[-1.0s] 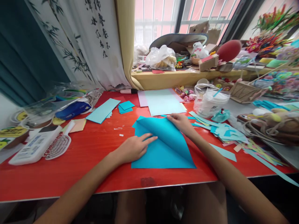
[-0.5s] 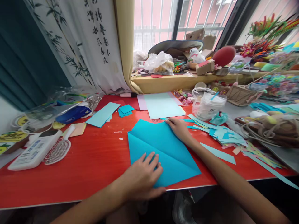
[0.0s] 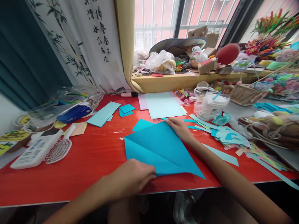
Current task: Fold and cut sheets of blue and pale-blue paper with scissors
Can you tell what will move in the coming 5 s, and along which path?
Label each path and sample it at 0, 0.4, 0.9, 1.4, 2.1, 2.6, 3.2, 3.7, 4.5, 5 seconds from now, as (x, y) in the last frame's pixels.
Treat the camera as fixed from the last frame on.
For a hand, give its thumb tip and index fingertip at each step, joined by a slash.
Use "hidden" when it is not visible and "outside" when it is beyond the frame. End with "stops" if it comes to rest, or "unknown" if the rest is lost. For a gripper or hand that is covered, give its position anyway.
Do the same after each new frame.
blue paper sheet with diagonal crease: (161, 151) (150, 137) (150, 130) (149, 131) (149, 128) stops
left hand: (153, 174)/(153, 176) (139, 134)/(137, 137) (135, 128)/(132, 129) (130, 124)/(125, 113) (130, 125)/(128, 120) (128, 124)/(127, 122) (128, 124)/(127, 122) (129, 124)/(128, 123) (128, 124)/(128, 123) (126, 124)/(128, 124)
right hand: (166, 120)/(166, 125) (167, 119)/(166, 125) (165, 120)/(164, 124) (170, 117)/(167, 119) (173, 116)/(173, 123) (174, 115)/(179, 124) stops

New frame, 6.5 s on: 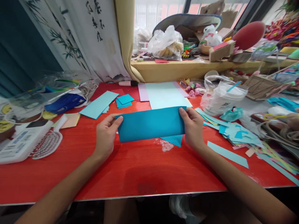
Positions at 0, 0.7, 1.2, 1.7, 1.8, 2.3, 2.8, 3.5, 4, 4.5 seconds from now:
blue paper sheet with diagonal crease: (151, 124) (150, 125) (150, 125) (150, 128) (150, 129) (150, 132) stops
left hand: (122, 118)/(124, 117) (122, 118)/(124, 118) (121, 117)/(124, 118) (125, 118)/(126, 118) (125, 119)/(127, 119) (128, 124)/(129, 125) (128, 125)/(128, 125) (133, 133)/(144, 130) (139, 143)/(143, 131) (139, 141)/(140, 131)
right hand: (182, 109)/(185, 119) (181, 109)/(184, 119) (181, 110)/(184, 119) (173, 114)/(176, 121) (172, 114)/(176, 122) (169, 117)/(175, 124) (169, 117)/(173, 124) (168, 118)/(171, 124) (165, 127)/(160, 113) (172, 158)/(165, 142)

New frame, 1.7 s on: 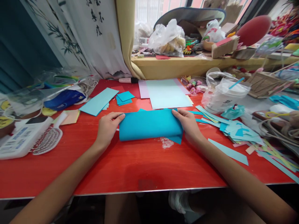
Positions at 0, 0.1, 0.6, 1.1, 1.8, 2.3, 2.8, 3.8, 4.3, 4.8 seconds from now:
blue paper sheet with diagonal crease: (150, 125) (150, 126) (150, 129) (151, 129) (152, 129) (150, 131) (151, 131) (152, 133) (145, 127) (122, 85)
folded blue paper sheet: (176, 139) (176, 139) (176, 139) (176, 139) (176, 139) (176, 139) (176, 139) (176, 139) (176, 139) (158, 125)
left hand: (125, 115)/(126, 115) (125, 115)/(127, 116) (128, 121)/(129, 122) (128, 122)/(128, 122) (133, 130)/(144, 127) (140, 140)/(144, 128) (140, 138)/(141, 129) (122, 160)/(126, 146) (131, 141)/(132, 129) (109, 102)/(112, 104)
right hand: (174, 110)/(176, 118) (172, 111)/(177, 119) (170, 114)/(175, 121) (170, 114)/(174, 121) (169, 115)/(172, 121) (165, 123)/(161, 110) (173, 155)/(165, 139) (186, 157)/(178, 140) (188, 158)/(181, 141) (173, 136)/(169, 129)

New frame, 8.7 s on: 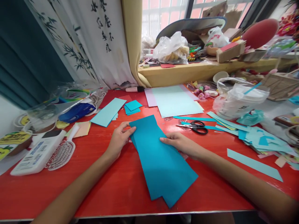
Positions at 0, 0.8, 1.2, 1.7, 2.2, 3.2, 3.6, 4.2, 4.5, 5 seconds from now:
blue paper sheet with diagonal crease: (153, 190) hidden hidden (187, 185) (191, 188) hidden hidden hidden hidden hidden
folded blue paper sheet: (161, 159) (157, 153) (159, 156) (159, 160) (161, 160) (161, 161) (162, 161) (162, 160) (155, 152) (154, 137)
left hand: (137, 127)/(135, 128) (136, 128)/(133, 119) (137, 128)/(137, 120) (138, 130)/(138, 124) (139, 131)/(138, 124) (138, 130)/(138, 126) (138, 130)/(138, 126) (138, 130)/(139, 126) (134, 126)/(134, 122) (145, 135)/(142, 141)
right hand: (161, 139)/(160, 145) (158, 142)/(154, 139) (158, 139)/(154, 137) (159, 138)/(155, 137) (160, 136)/(156, 138) (160, 136)/(155, 138) (160, 136)/(156, 138) (160, 136)/(156, 138) (158, 140)/(155, 138) (161, 134)/(157, 132)

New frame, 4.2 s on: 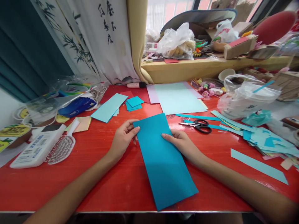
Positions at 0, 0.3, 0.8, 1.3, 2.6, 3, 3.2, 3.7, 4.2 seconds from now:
folded blue paper sheet: (164, 159) (157, 150) (156, 134) (158, 132) (156, 133) (152, 127) (152, 128) (152, 127) (155, 130)
black-handled scissors: (199, 126) (199, 126) (199, 126) (199, 126) (199, 126) (198, 126) (196, 127) (186, 110) (186, 117)
left hand: (140, 127)/(140, 122) (136, 123)/(135, 118) (147, 132)/(144, 139) (149, 134)/(144, 140) (147, 135)/(147, 121) (144, 130)/(142, 116) (145, 131)/(143, 116) (145, 131)/(141, 114) (146, 135)/(144, 116)
right hand: (162, 134)/(158, 135) (160, 137)/(157, 136) (164, 131)/(160, 130) (167, 130)/(162, 129) (169, 126)/(166, 120) (202, 127)/(201, 128) (198, 130)/(199, 130) (187, 114)/(183, 104) (184, 112)/(181, 112)

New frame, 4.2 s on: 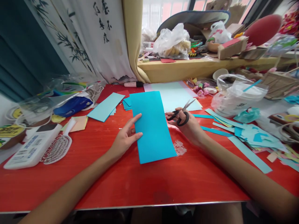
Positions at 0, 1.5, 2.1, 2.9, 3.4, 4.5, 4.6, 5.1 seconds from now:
folded blue paper sheet: (151, 128) (149, 129) (118, 98) (148, 121) (155, 127) (121, 93) (118, 90) (125, 100)
black-handled scissors: (181, 114) (188, 114) (169, 135) (173, 128) (174, 128) (172, 131) (170, 137) (170, 138)
left hand: (143, 132)/(141, 115) (142, 128)/(144, 127) (117, 111)/(118, 108) (138, 126)/(141, 124) (145, 132)/(144, 120) (131, 123)/(121, 99) (131, 123)/(119, 99) (135, 125)/(125, 103)
right hand: (179, 110)/(176, 110) (179, 114)/(179, 109) (160, 138)/(156, 134) (163, 131)/(161, 126) (164, 132)/(162, 125) (162, 134)/(160, 133) (160, 140)/(158, 138) (159, 141)/(156, 143)

